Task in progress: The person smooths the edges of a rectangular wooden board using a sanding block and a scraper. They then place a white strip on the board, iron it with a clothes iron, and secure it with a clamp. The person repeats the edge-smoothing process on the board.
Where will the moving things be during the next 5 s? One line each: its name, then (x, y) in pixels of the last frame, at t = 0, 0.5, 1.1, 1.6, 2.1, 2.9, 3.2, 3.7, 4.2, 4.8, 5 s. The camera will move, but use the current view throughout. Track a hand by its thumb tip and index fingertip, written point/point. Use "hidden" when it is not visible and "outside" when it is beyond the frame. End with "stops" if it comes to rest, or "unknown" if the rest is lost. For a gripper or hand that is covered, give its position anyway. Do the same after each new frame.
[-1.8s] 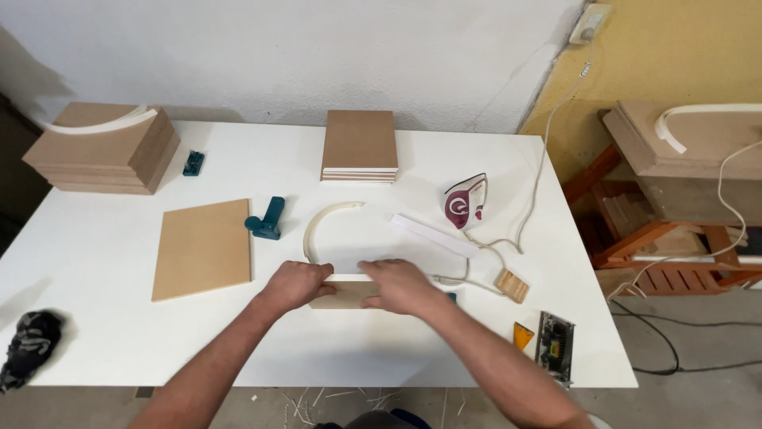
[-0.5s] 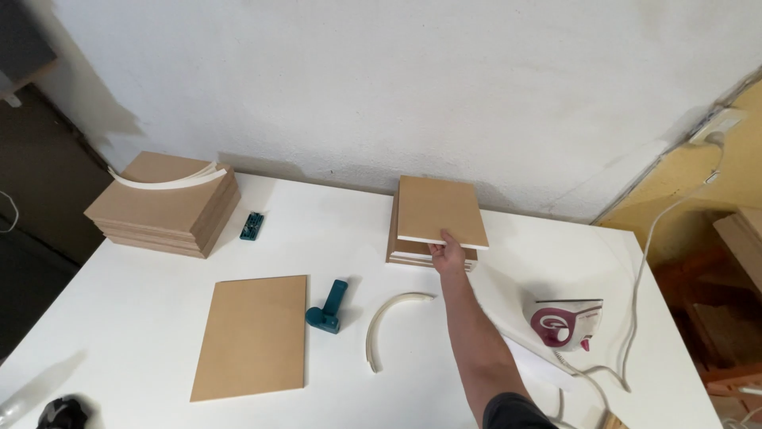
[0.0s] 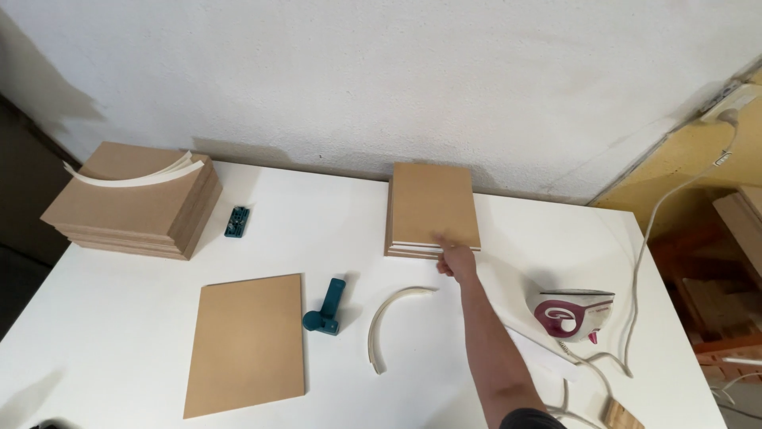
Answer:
rectangular brown board: (248, 343) (248, 343) (252, 346) (221, 391) outside (459, 401) (463, 409) (470, 416) (467, 412) (476, 422) (476, 422)
white edge banding strip: (385, 305) (385, 305) (385, 305) (385, 305) (385, 305) (385, 305) (385, 305) (385, 305) (386, 303) (429, 287) (485, 388)
right hand: (437, 231)/(438, 253) (441, 249)/(439, 237) (295, 398)/(299, 374) (303, 385)/(300, 384) outside/(460, 408) (522, 402)/(525, 394) (525, 408)/(528, 387) (546, 405)/(539, 389) (544, 403)/(533, 392) (549, 411)/(543, 401) (547, 405)/(539, 394)

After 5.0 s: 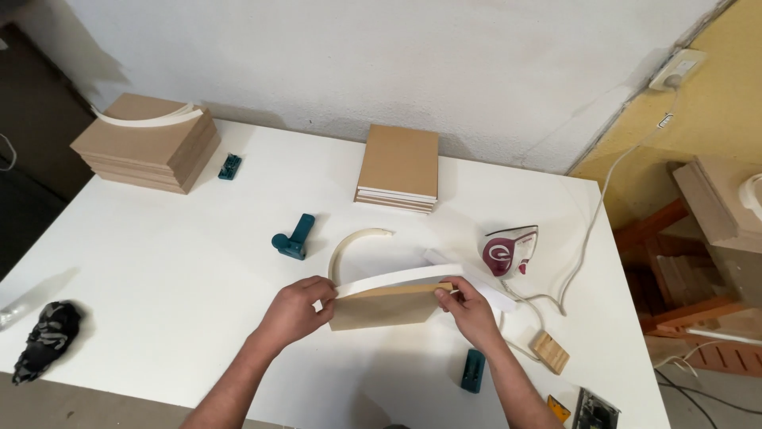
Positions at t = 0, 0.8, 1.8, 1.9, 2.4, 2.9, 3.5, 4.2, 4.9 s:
rectangular brown board: (385, 306) (386, 310) (386, 310) (392, 309) (395, 303) (398, 304) (397, 308) (400, 309) (363, 318)
white edge banding strip: (393, 278) (384, 287) (385, 288) (387, 288) (384, 288) (386, 289) (385, 289) (379, 288) hidden
folded white paper: (467, 275) (467, 275) (467, 275) (467, 275) (467, 275) (466, 277) (465, 261) (451, 285) (390, 292)
left hand: (327, 301)/(332, 299) (317, 308)/(321, 301) (323, 306)/(323, 302) (345, 313)/(342, 298) (402, 321)/(399, 288) (403, 319)/(396, 290) (403, 319)/(396, 292) (397, 319)/(398, 288) (318, 310)/(319, 289)
right hand: (439, 290)/(438, 286) (448, 278)/(447, 273) (446, 284)/(444, 279) (446, 283)/(444, 279) (460, 280)/(453, 292) (509, 289)/(512, 303) (540, 272)/(542, 271) (451, 293)/(446, 288) (372, 299)/(363, 294)

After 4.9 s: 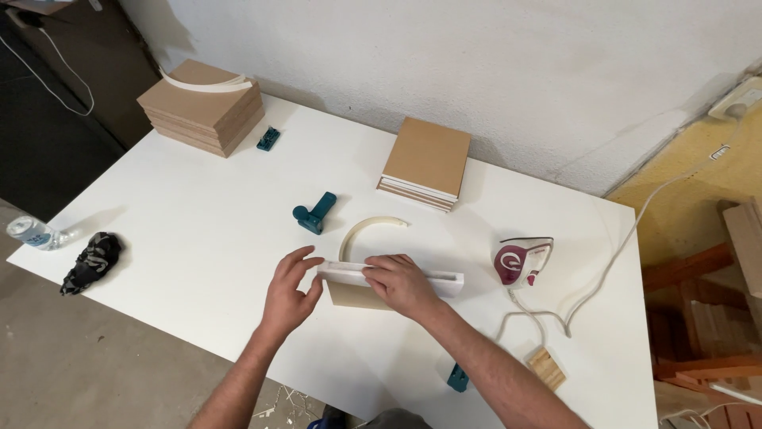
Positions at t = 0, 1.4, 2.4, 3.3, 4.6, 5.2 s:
rectangular brown board: (360, 294) (399, 297) (392, 296) (378, 293) (368, 296) (363, 298)
folded white paper: (391, 276) (393, 274) (399, 272) (378, 273) (351, 273) (329, 268)
purple and white clothes iron: (522, 260) (523, 262) (480, 285) (458, 279) (407, 275) (374, 273)
left hand: (319, 278)/(323, 260) (394, 282)/(400, 279) (395, 280)/(398, 276) (343, 276)/(353, 271) (331, 276)/(329, 263) (335, 279)/(330, 268)
right hand: (371, 279)/(364, 273) (521, 291)/(538, 285) (467, 272)/(489, 268) (445, 266)/(470, 260) (389, 267)/(421, 256) (355, 266)/(387, 251)

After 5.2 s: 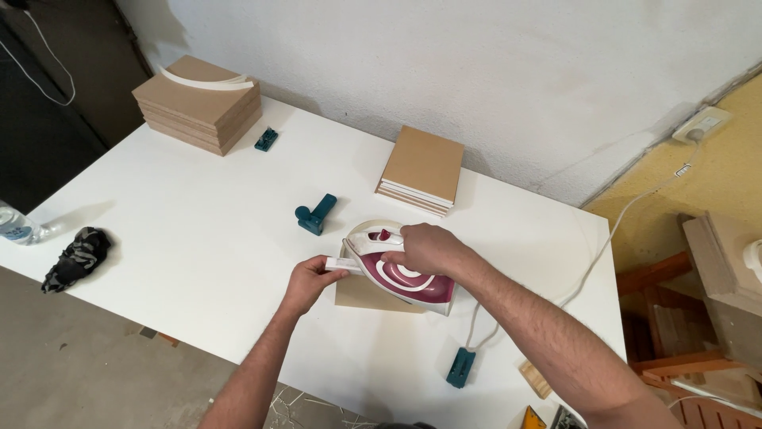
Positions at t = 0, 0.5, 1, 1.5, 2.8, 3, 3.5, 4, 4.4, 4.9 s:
folded white paper: (344, 265) (332, 262) (332, 263) (362, 265) (386, 270) (382, 269) (351, 264) (332, 259) (340, 261) (352, 263)
purple and white clothes iron: (400, 267) (375, 265) (370, 266) (431, 273) (488, 281) (474, 278) (413, 270) (372, 264) (357, 263) (357, 262)
right hand: (383, 259)/(408, 247) (354, 256)/(381, 242) (350, 257)/(377, 244) (412, 261)/(436, 249) (470, 270)/(492, 262) (455, 268)/(477, 259) (394, 261)/(417, 248) (352, 254)/(378, 240) (337, 252)/(365, 240) (338, 252)/(365, 239)

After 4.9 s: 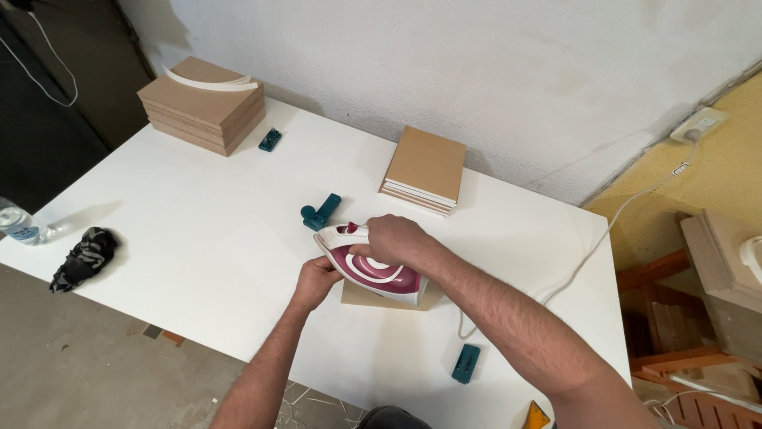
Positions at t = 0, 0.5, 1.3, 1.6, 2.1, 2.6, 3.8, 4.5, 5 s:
rectangular brown board: (381, 299) (390, 292) (401, 290) (402, 290) (407, 291) (411, 285) (403, 285) (401, 288) (395, 296)
white edge banding strip: hidden hidden hidden hidden (354, 258) (409, 266) (400, 265) (379, 265) (386, 266)
folded white paper: (366, 263) (383, 265) (423, 268) (422, 269) (462, 272) (487, 288) (465, 261) stops
purple and white clothes iron: (370, 261) (444, 269) (528, 252) (523, 261) stops
small wooden block: (544, 374) (544, 374) (544, 374) (544, 374) (544, 374) (544, 374) (484, 269) (396, 255) (353, 258)
left hand: (352, 271)/(350, 260) (354, 273)/(349, 261) (357, 273)/(347, 261) (358, 277)/(349, 261) (377, 282)/(364, 253) (363, 257)/(370, 253) (378, 277)/(365, 270) (383, 279)/(370, 273) (372, 279)/(368, 269)
right hand: (350, 251)/(375, 239) (426, 260)/(448, 247) (526, 265)/(537, 267) (514, 276)/(523, 281) (487, 283)/(489, 282) (490, 325)/(486, 330) (476, 289)/(475, 257) (393, 274)/(391, 249) (350, 279)/(354, 246)

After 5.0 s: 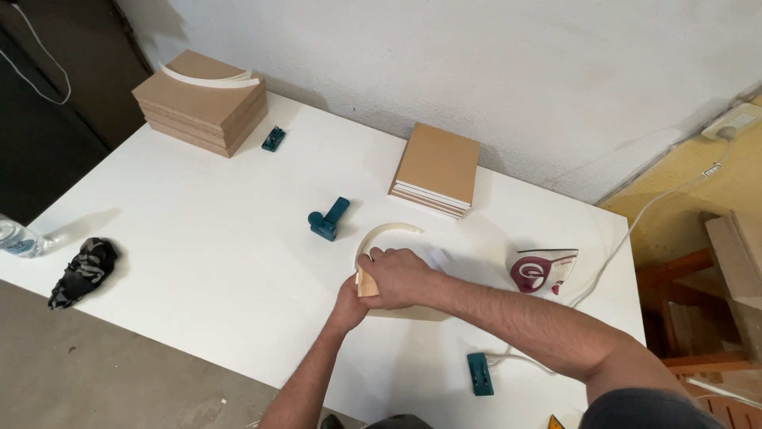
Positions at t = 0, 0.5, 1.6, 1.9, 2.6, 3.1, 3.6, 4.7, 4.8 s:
white edge banding strip: (400, 282) (409, 284) (380, 281) (378, 280) (397, 281) (415, 284) (373, 278) (407, 282) (411, 280)
small wooden block: (367, 282) (464, 293) (401, 284) (391, 283) (418, 285) (501, 283) (401, 279) (495, 295) (513, 312)
right hand: (364, 303)/(367, 265) (463, 309)/(458, 274) (403, 300)/(397, 268) (395, 297)/(390, 265) (417, 302)/(414, 266) (495, 304)/(489, 266) (397, 299)/(394, 264) (489, 312)/(484, 276) (504, 329)/(504, 294)

